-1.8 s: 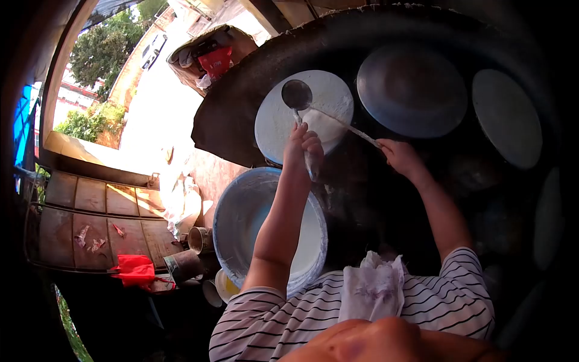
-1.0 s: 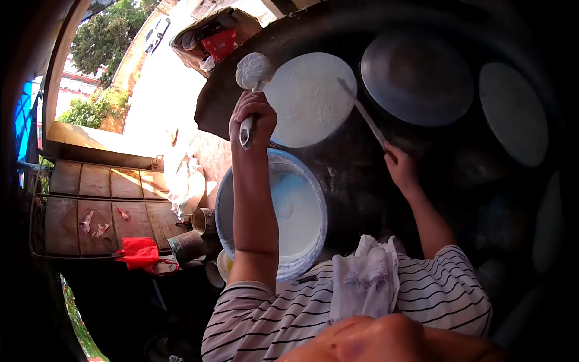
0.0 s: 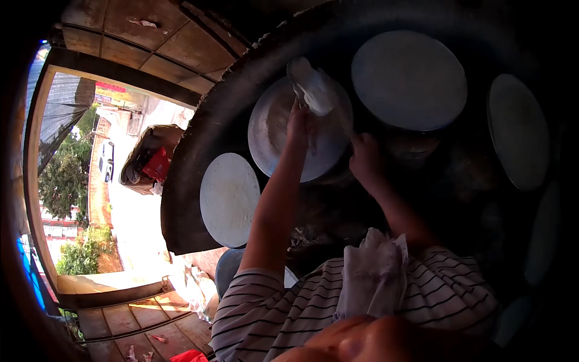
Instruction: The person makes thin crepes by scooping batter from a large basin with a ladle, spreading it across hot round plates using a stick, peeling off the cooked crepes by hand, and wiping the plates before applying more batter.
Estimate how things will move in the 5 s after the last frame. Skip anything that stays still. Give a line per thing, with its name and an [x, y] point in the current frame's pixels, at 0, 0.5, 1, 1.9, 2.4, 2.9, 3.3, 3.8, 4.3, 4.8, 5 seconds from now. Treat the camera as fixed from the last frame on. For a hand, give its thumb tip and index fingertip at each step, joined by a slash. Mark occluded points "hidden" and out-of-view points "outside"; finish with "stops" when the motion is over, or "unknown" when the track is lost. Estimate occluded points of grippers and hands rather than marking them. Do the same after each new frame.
metal ladle: [302, 98] [262, 120] [221, 151] [312, 173] [323, 160] [306, 189] [220, 228] [222, 260] [240, 210] [286, 127] [293, 108]
long flat spreading stick with wooden handle: [346, 125] [318, 91] [302, 100] [293, 119] [279, 123] [330, 108] [328, 136] [349, 181] [357, 149] [344, 101] [344, 96]
left hand: [306, 107]/[308, 100] [270, 134]/[260, 121] [245, 164]/[230, 159] [344, 203]/[322, 192] [354, 195]/[335, 184] [332, 216]/[313, 206] [252, 250]/[266, 251] [257, 284]/[232, 265] [279, 245]/[255, 225] [311, 162]/[291, 145] [298, 127]/[297, 108]
right hand: [355, 151]/[351, 139] [341, 120]/[336, 111] [331, 110]/[325, 110] [325, 91]/[315, 95] [312, 99]/[301, 104] [355, 82]/[342, 87] [386, 159]/[377, 151] [362, 199]/[359, 189] [384, 172]/[379, 163] [368, 128]/[363, 118] [375, 122]/[370, 111]

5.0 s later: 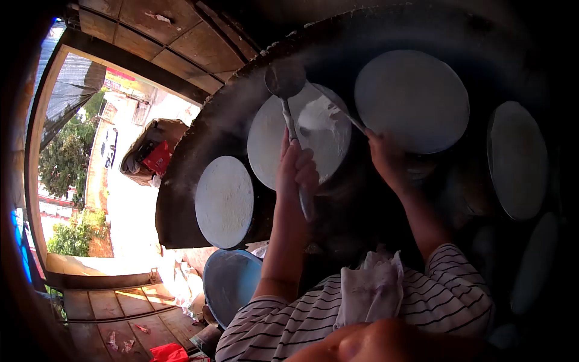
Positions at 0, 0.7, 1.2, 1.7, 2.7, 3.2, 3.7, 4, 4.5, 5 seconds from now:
metal ladle: [289, 122] [292, 159] [218, 246] hidden hidden hidden hidden hidden hidden hidden
long flat spreading stick with wooden handle: [344, 112] [339, 165] [316, 190] [533, 158] [538, 280] hidden hidden hidden hidden [477, 30]
thin round crepe: [518, 160] [518, 160] [518, 160] [518, 160] [511, 161] [536, 145] [555, 153] [556, 155] [536, 137] [517, 135]
left hand: [292, 141]/[294, 122] [297, 158]/[297, 161] [214, 258]/[224, 273] [306, 247]/[305, 248] [510, 107]/[504, 103] [536, 104]/[530, 100] [555, 117]/[550, 114] [555, 122]/[552, 119] [534, 94]/[528, 92] [496, 99]/[493, 80]
right hand: [372, 141]/[368, 130] [359, 192]/[356, 187] [342, 199]/[336, 188] [525, 205]/[528, 206] [539, 242]/[532, 246] [551, 227]/[545, 234] [552, 215]/[551, 227] [557, 199]/[556, 212] unknown

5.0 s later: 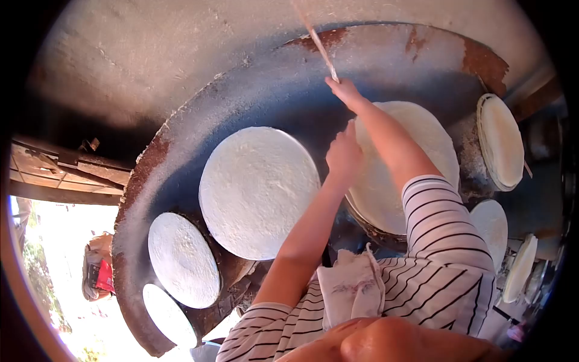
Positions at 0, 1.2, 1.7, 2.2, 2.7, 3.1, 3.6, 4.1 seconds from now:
long flat spreading stick with wooden handle: [321, 50] [518, 178] [543, 238] [520, 248] [480, 313] [451, 322] [499, 312] [533, 285]
thin round crepe: [403, 163] [474, 200] [511, 250] [469, 248] [479, 256] [482, 259] [505, 269] [541, 252]
thin round crepe: [489, 231] [489, 231] [489, 231] [489, 245] [488, 259] [486, 270] [505, 276] [542, 266]
left hand: [357, 147]/[348, 121] [466, 188]/[489, 158] unknown
right hand: [324, 78]/[330, 88] [502, 181]/[507, 190] [529, 236]/[532, 244] [499, 274]/[500, 277] [473, 333]/[478, 330] [441, 350]/[449, 348] [484, 315]/[484, 317] [523, 284]/[521, 289]

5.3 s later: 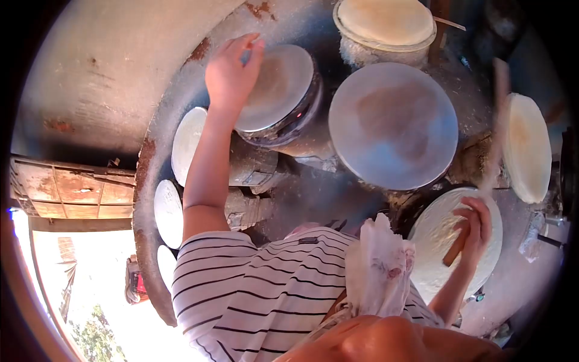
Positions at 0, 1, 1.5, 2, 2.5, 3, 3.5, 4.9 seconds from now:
metal ladle: hidden hidden hidden hidden hidden [220, 306] [230, 336] outside
long flat spreading stick with wooden handle: [489, 172] [269, 185] [262, 152] [280, 183] [264, 205] [160, 287] [211, 308] [160, 349]
left hand: [264, 44]/[258, 36] [194, 177]/[195, 172] [198, 174]/[200, 168] [208, 176]/[209, 170] [231, 229]/[225, 222] [208, 298]/[214, 301] [235, 336]/[232, 335] outside
right hand: [472, 216]/[473, 197] [262, 154]/[264, 165] [250, 138]/[256, 144] [271, 165]/[271, 178] [251, 185]/[252, 190] [171, 295]/[172, 295] [213, 305]/[214, 302] [169, 348]/[165, 346]

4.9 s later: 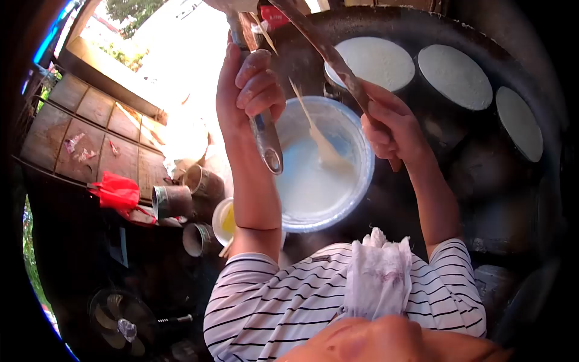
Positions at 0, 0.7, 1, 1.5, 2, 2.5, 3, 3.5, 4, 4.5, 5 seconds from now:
metal ladle: [249, 63] [439, 162] hidden hidden hidden hidden [538, 290] [540, 281] [534, 294] [523, 303] [533, 292]
long flat spreading stick with wooden handle: [335, 63] [447, 208] [535, 292] [489, 347] [501, 343] hidden [510, 338] hidden hidden [527, 312] hidden
left hand: [231, 52]/[236, 60] [427, 162]/[423, 166] unknown
right hand: [373, 102]/[352, 81] [438, 257]/[439, 240] [504, 306]/[514, 306] [480, 341]/[480, 344] [496, 331]/[497, 335] [510, 324]/[512, 325] [498, 333]/[501, 335] [500, 344]/[503, 343] [516, 324]/[520, 319] [508, 338]/[513, 333] unknown

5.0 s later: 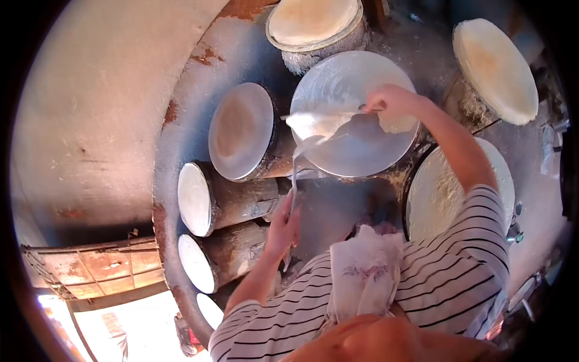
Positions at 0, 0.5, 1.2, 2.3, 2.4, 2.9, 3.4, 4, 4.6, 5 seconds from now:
metal ladle: [295, 172] [293, 174] [204, 194] [315, 150] [312, 145] [321, 124] [312, 156] [224, 148] [223, 117] [210, 127]
long flat spreading stick with wooden handle: [335, 113] [378, 126] [312, 176] [381, 146] [409, 174] [376, 153] [354, 169] [270, 139] [241, 119] [246, 116]
left hand: [299, 212]/[293, 191] [295, 193]/[293, 173] [203, 194]/[203, 210] [309, 154]/[311, 160] [298, 149]/[292, 161] [325, 121]/[312, 130] [307, 146]/[299, 158] [223, 145]/[221, 152] [225, 123]/[225, 113] [214, 136]/[212, 126]
right hand: [386, 109]/[371, 105] [421, 156]/[411, 145] [303, 203]/[312, 196] [385, 183]/[388, 168] [402, 207]/[408, 193] [385, 187]/[386, 177] [358, 193]/[364, 183] [280, 179]/[282, 168] [254, 147]/[252, 137] [256, 144]/[254, 136]

